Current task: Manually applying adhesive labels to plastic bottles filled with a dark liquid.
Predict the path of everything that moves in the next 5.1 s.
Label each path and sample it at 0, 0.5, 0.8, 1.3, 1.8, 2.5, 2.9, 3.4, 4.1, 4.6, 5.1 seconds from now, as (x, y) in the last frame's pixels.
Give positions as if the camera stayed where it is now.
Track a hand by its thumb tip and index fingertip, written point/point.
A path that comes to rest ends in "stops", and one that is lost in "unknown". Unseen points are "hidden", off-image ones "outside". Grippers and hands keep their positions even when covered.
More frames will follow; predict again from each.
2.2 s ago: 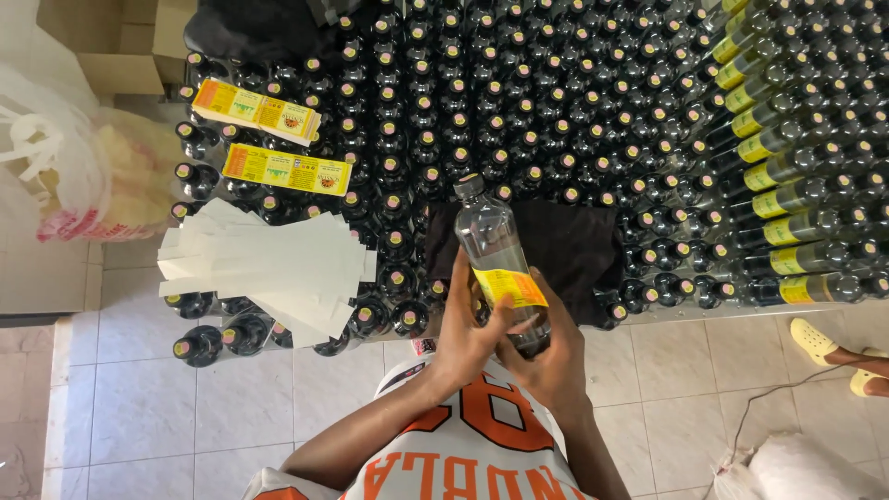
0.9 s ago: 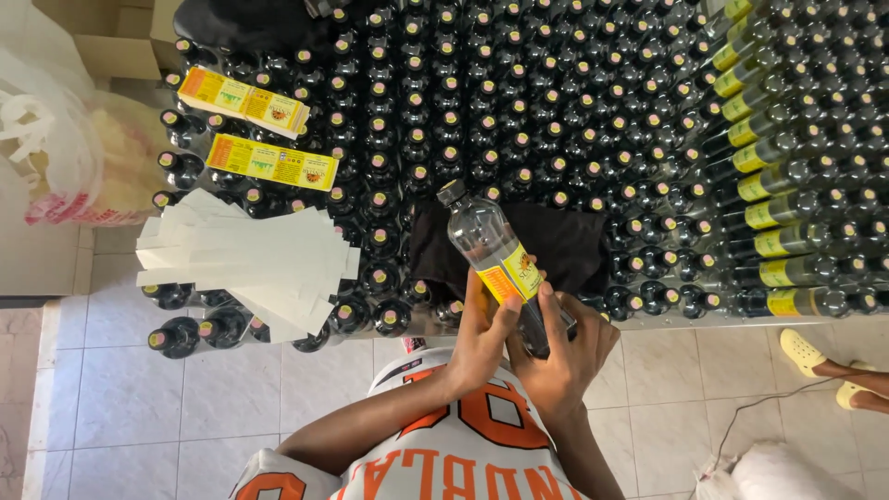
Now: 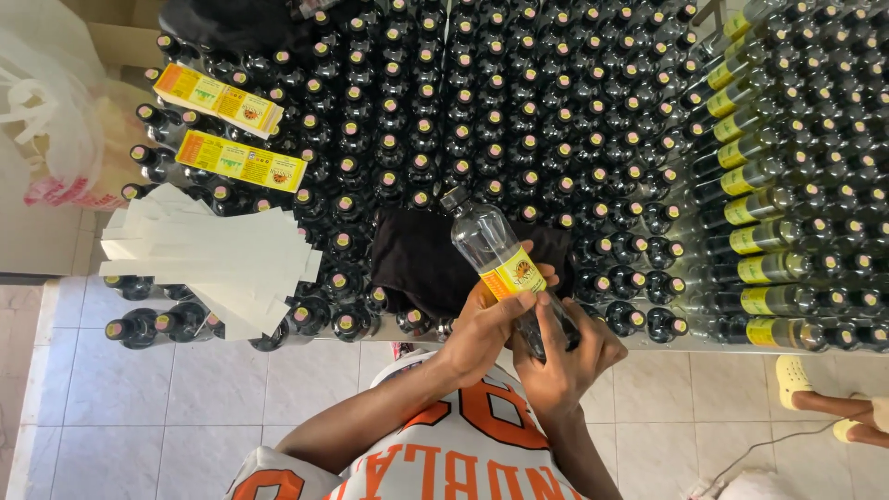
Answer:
clear plastic bottle with yellow label: (508, 272) (529, 280) (557, 273) (623, 284) (703, 288) outside outside (729, 41) (726, 52) stops
clear plastic bottle with black cap: hidden hidden hidden (681, 140) (681, 140) (681, 140) (681, 140) (681, 140) (688, 140) (733, 158) (695, 243)
left hand: (527, 292)/(527, 239) (555, 293)/(555, 264) (598, 333)/(586, 290) (617, 322)/(597, 267) (656, 301)/(662, 243) (558, 284)/(515, 236) (553, 281)/(511, 238) (547, 281)/(507, 238) (558, 275)/(519, 232) (512, 289)/(478, 243) (448, 304)/(450, 286)
right hand: (516, 311)/(544, 300) (538, 320)/(568, 308) (550, 330)/(597, 294) (734, 312)/(746, 255) (774, 292)/(781, 265) outside outside (746, 17)/(760, 8) (699, 150)/(698, 123) (755, 147)/(779, 132) (783, 179)/(768, 160)

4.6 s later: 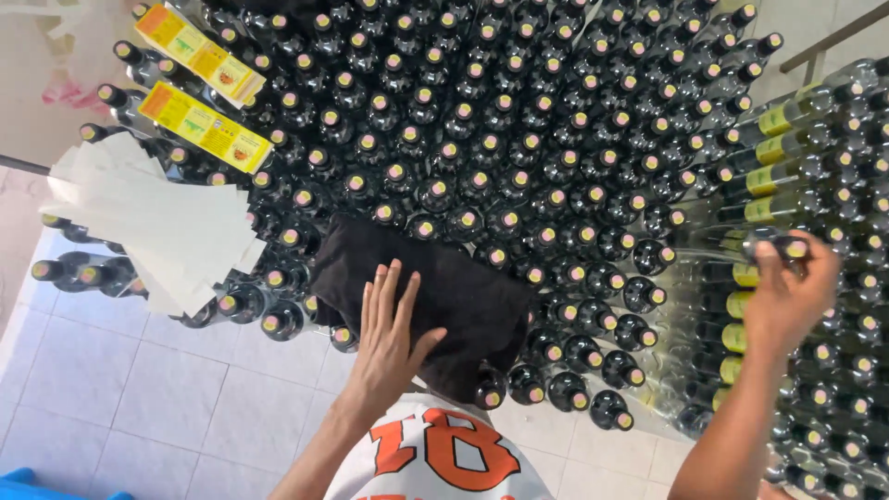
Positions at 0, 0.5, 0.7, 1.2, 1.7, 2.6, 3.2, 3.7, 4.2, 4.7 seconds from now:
clear plastic bottle with black cap: (736, 250) (651, 340) (493, 325) (418, 299) (426, 294) (406, 305) stops
yellow adhesive label: hidden hidden hidden hidden hidden hidden (195, 138) (205, 139) (323, 272) (428, 406)
left hand: (444, 332)/(419, 277) (376, 329)/(383, 311) (364, 338)/(373, 328) (346, 357)/(358, 345) (351, 349)/(366, 331) (348, 332)/(364, 317) (255, 185)/(233, 162) (250, 176)/(251, 167) (303, 278)/(294, 271) (409, 382)/(425, 374)
right hand: (762, 247)/(794, 238) (764, 304)/(759, 274) (549, 251)/(547, 236) (432, 221)/(445, 221) (446, 213)/(465, 239) (462, 252)/(489, 279) (482, 293)/(497, 318) (502, 288)/(505, 301) (460, 348)/(471, 339) (426, 394)/(439, 368)

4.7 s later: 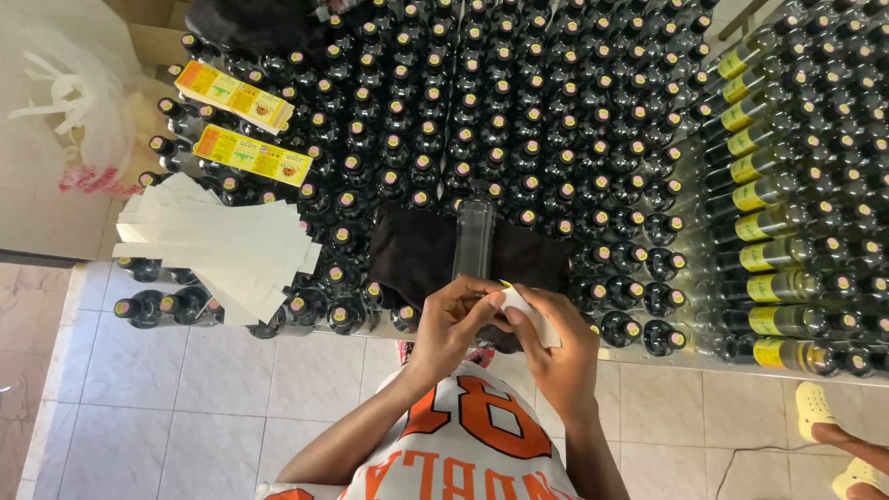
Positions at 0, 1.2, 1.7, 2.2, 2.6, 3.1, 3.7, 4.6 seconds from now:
yellow adhesive label: (525, 308) (555, 299) (512, 317) (558, 291) (551, 312) (466, 303) (468, 307) (480, 247)
white label backing strip: hidden hidden (486, 330) (219, 238) (233, 224) hidden hidden hidden
left hand: (499, 299)/(508, 297) (511, 328)/(523, 311) (457, 312)/(498, 306) (155, 238)/(171, 225) (189, 242)/(178, 227) (448, 326)/(453, 305) (437, 304)/(443, 301) (456, 245)/(452, 241)
right hand: (513, 312)/(518, 290) (597, 318)/(600, 312) (515, 338)/(504, 328) (608, 322)/(601, 324) (610, 338)/(605, 334) (452, 388)/(456, 337) (493, 323)/(499, 313) (491, 244)/(500, 253)

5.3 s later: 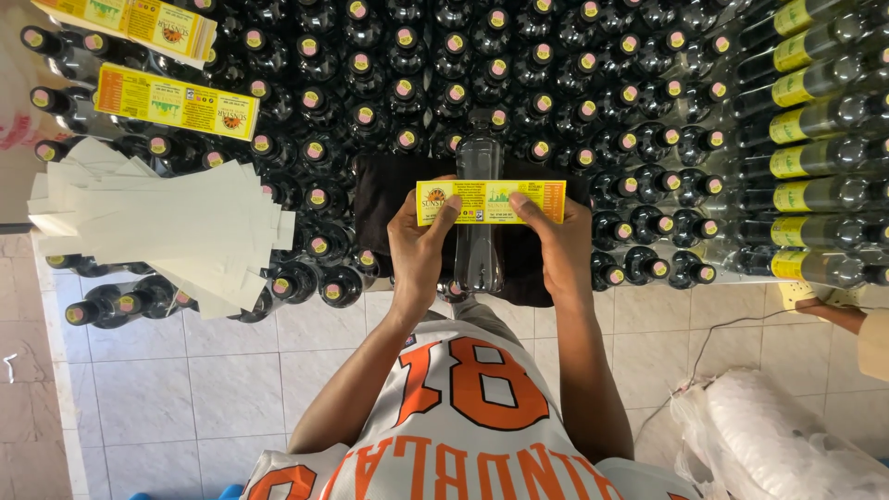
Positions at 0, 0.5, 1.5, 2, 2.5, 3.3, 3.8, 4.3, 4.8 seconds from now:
clear plastic bottle with black cap: (479, 201) (479, 201) (479, 201) (479, 201) (479, 201) (478, 205) (542, 249) (529, 268) (460, 286)
yellow adhesive label: (490, 203) (492, 203) (491, 203) (491, 202) (492, 202) (487, 206) (527, 281) (510, 315) (455, 343)
left hand: (460, 198)/(456, 187) (463, 201)/(454, 186) (455, 202)/(454, 198) (458, 202)/(454, 198) (456, 201)/(452, 198) (458, 199)/(453, 200) (484, 261)/(476, 222) (452, 306)/(458, 280) (374, 332)/(443, 265)
right hand: (501, 194)/(510, 201) (506, 195)/(516, 202) (500, 194)/(514, 205) (503, 195)/(516, 203) (503, 196)/(517, 200) (512, 226)/(517, 205) (472, 319)/(486, 275) (456, 307)/(495, 283) (408, 312)/(456, 251)

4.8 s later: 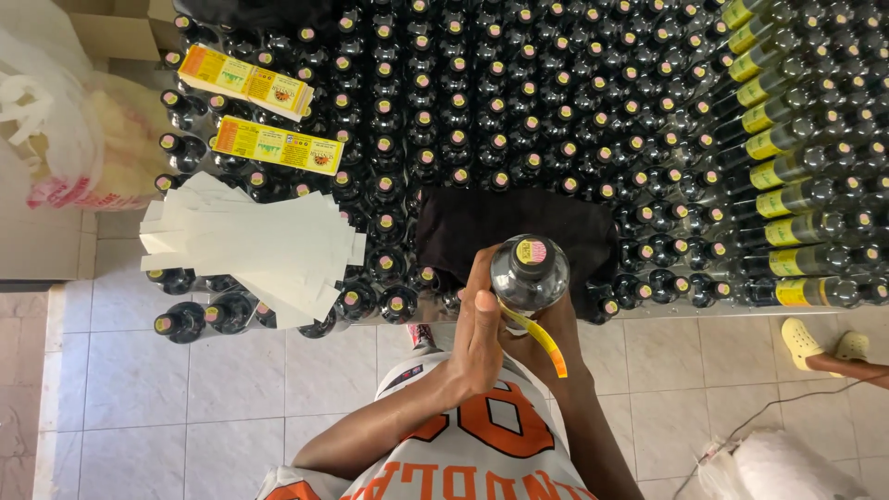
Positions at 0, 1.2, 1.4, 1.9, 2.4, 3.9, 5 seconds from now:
clear plastic bottle with black cap: (528, 278) (555, 240) (560, 243) (578, 234) (587, 229) (575, 242) (570, 263)
yellow adhesive label: (528, 325) (560, 259) (566, 258) (582, 249) (588, 248) (582, 252) (558, 290)
left hand: (479, 293)/(523, 249) (574, 277)/(524, 215) (574, 265)/(531, 204) (600, 263)/(558, 203) (620, 265)/(581, 208) (607, 237)/(550, 194) (617, 300)/(589, 265)
right hand: (473, 313)/(515, 257) (551, 313)/(585, 238) (560, 310)/(603, 237) (571, 295)/(640, 230) (589, 282)/(660, 236) (592, 285)/(654, 251) (769, 265)/(776, 240)

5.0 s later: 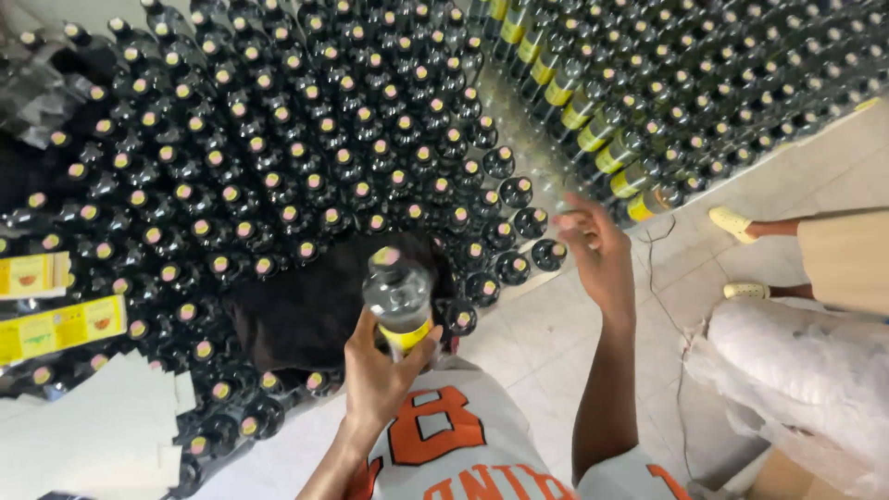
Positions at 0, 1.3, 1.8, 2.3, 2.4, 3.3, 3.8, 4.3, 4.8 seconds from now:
clear plastic bottle with black cap: (400, 306) hidden hidden outside hidden hidden hidden hidden hidden
clear plastic bottle with black cap: hidden outside outside outside outside (408, 111) (397, 290) (359, 328) (355, 322)
yellow adhesive label: (406, 333) hidden hidden outside hidden hidden hidden hidden hidden

